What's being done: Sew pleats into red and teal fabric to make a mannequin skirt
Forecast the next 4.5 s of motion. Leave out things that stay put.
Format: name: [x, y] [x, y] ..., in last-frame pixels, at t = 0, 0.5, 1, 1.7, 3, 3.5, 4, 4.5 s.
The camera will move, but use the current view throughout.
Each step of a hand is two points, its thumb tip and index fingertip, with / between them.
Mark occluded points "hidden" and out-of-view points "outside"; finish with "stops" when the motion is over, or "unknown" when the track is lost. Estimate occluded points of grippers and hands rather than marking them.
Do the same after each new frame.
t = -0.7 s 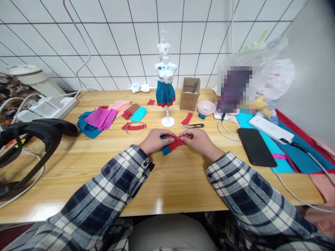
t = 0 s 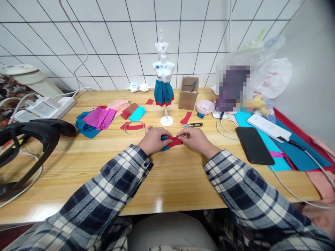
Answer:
red pleated fabric with teal hem: [172, 142] [172, 141] [173, 140] [174, 141] [172, 141] [173, 143] [172, 132] [171, 139]
left hand: [172, 141]/[171, 139] [170, 140]/[169, 139] [169, 139]/[170, 138] [168, 139]/[170, 141] [172, 139]/[171, 136] [171, 141]/[170, 140] [168, 133]/[171, 131] [168, 140]/[170, 140]
right hand: [179, 138]/[177, 138] [180, 139]/[177, 136] [180, 138]/[177, 136] [184, 139]/[179, 140] [179, 138]/[180, 139] [181, 141]/[181, 140] [180, 133]/[178, 131] [180, 140]/[177, 139]

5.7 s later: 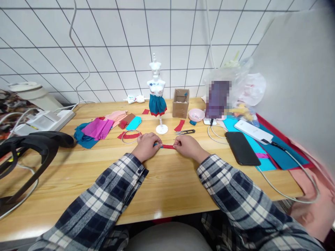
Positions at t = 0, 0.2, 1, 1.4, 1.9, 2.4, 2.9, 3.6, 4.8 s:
red pleated fabric with teal hem: [167, 146] [166, 136] [150, 131] [163, 117] [176, 113] [162, 120] [165, 117] [162, 115] [159, 115]
white mini mannequin with teal skirt: [158, 104] [158, 104] [158, 104] [158, 104] [159, 107] [157, 119] [160, 121] [158, 117] [159, 116]
left hand: [162, 144]/[161, 145] [160, 137]/[158, 139] [156, 133]/[156, 131] [138, 112]/[137, 103] [171, 96]/[168, 93] [146, 91]/[166, 109] [163, 105]/[167, 100] [154, 100]/[162, 103] [153, 101]/[153, 97]
right hand: [176, 146]/[176, 148] [175, 138]/[175, 134] [153, 132]/[150, 117] [163, 108]/[164, 111] [172, 100]/[171, 99] [160, 112]/[166, 104] [164, 107]/[170, 98] [169, 107]/[173, 102] [165, 110]/[169, 107]

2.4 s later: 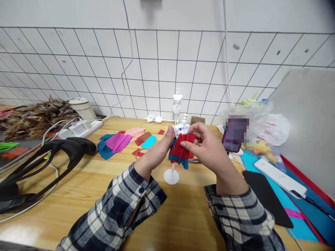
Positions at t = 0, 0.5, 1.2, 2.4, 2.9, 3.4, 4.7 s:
red pleated fabric with teal hem: [182, 151] [185, 148] [182, 145] [178, 144] [178, 145] [178, 146] [180, 152]
left hand: [174, 126]/[187, 140] [185, 137]/[188, 132] [177, 131]/[182, 133] [176, 131]/[176, 126] [174, 130]/[172, 127] [175, 132]/[175, 129] [177, 147]/[179, 131]
right hand: [181, 143]/[187, 136] [185, 139]/[192, 131] [190, 139]/[193, 134] [186, 141]/[189, 138] [185, 142]/[189, 139] [185, 143]/[188, 139] [187, 148]/[190, 141]

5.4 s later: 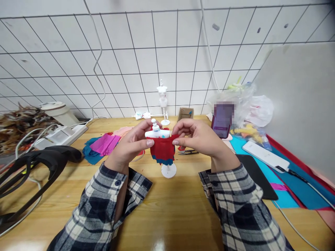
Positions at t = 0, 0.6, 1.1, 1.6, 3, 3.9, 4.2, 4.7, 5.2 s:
red pleated fabric with teal hem: [163, 149] [166, 150] [168, 143] [166, 144] [170, 137] [168, 144] [169, 144] [169, 148] [171, 148]
white mini mannequin with teal skirt: [163, 149] [166, 150] [164, 147] [164, 147] [168, 139] [168, 145] [167, 145] [170, 147] [170, 148]
left hand: [157, 141]/[161, 126] [164, 137]/[166, 128] [161, 132]/[164, 124] [162, 132]/[165, 124] [165, 133]/[163, 120] [163, 136]/[166, 127] [161, 135]/[165, 125] [171, 147]/[169, 130] [168, 142]/[168, 130]
right hand: [171, 143]/[174, 137] [168, 167]/[179, 163] [183, 139]/[181, 142] [181, 137]/[178, 131] [176, 131]/[178, 129] [181, 140]/[177, 132] [179, 139]/[177, 133] stops

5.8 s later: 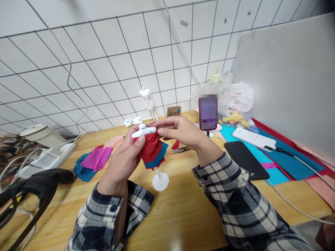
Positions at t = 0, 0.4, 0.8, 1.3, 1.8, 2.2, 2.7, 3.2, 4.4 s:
red pleated fabric with teal hem: [151, 148] [157, 150] [156, 155] [153, 151] [152, 143] [152, 143] [152, 142] [153, 143] [161, 136]
white mini mannequin with teal skirt: [151, 151] [159, 152] [158, 156] [153, 151] [154, 144] [153, 144] [155, 143] [155, 143] [164, 137]
left hand: [145, 136]/[150, 124] [145, 143]/[150, 128] [148, 150]/[146, 127] [144, 134]/[145, 124] [147, 140]/[144, 127] [147, 137]/[140, 125] [142, 137]/[135, 128] [145, 136]/[138, 130] [152, 142]/[152, 141]
right hand: [157, 133]/[151, 129] [153, 138]/[149, 126] [153, 142]/[153, 122] [150, 144]/[143, 126] [161, 136]/[152, 115] [157, 135]/[151, 117] [157, 133]/[153, 113] [157, 133]/[152, 115] [161, 122]/[166, 118]

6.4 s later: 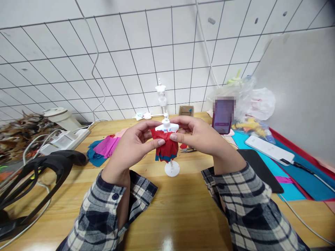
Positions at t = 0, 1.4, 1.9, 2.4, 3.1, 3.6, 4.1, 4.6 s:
red pleated fabric with teal hem: [166, 146] [173, 146] [160, 136] [165, 138] [158, 145] [159, 144] [148, 146] [147, 145]
white mini mannequin with teal skirt: [169, 146] [174, 149] [163, 147] [167, 143] [159, 147] [159, 149] [161, 150] [163, 148]
left hand: [166, 142]/[163, 126] [174, 140]/[163, 131] [160, 128]/[150, 120] [170, 135]/[159, 116] [158, 125]/[152, 123] [154, 125]/[148, 128] [155, 122]/[149, 125] [154, 122]/[150, 124]
right hand: [169, 137]/[164, 125] [166, 129]/[177, 126] [165, 132]/[169, 127] [167, 131]/[170, 125] [169, 130]/[170, 133] [172, 130]/[172, 133] [160, 138]/[167, 135] [170, 136]/[170, 139]

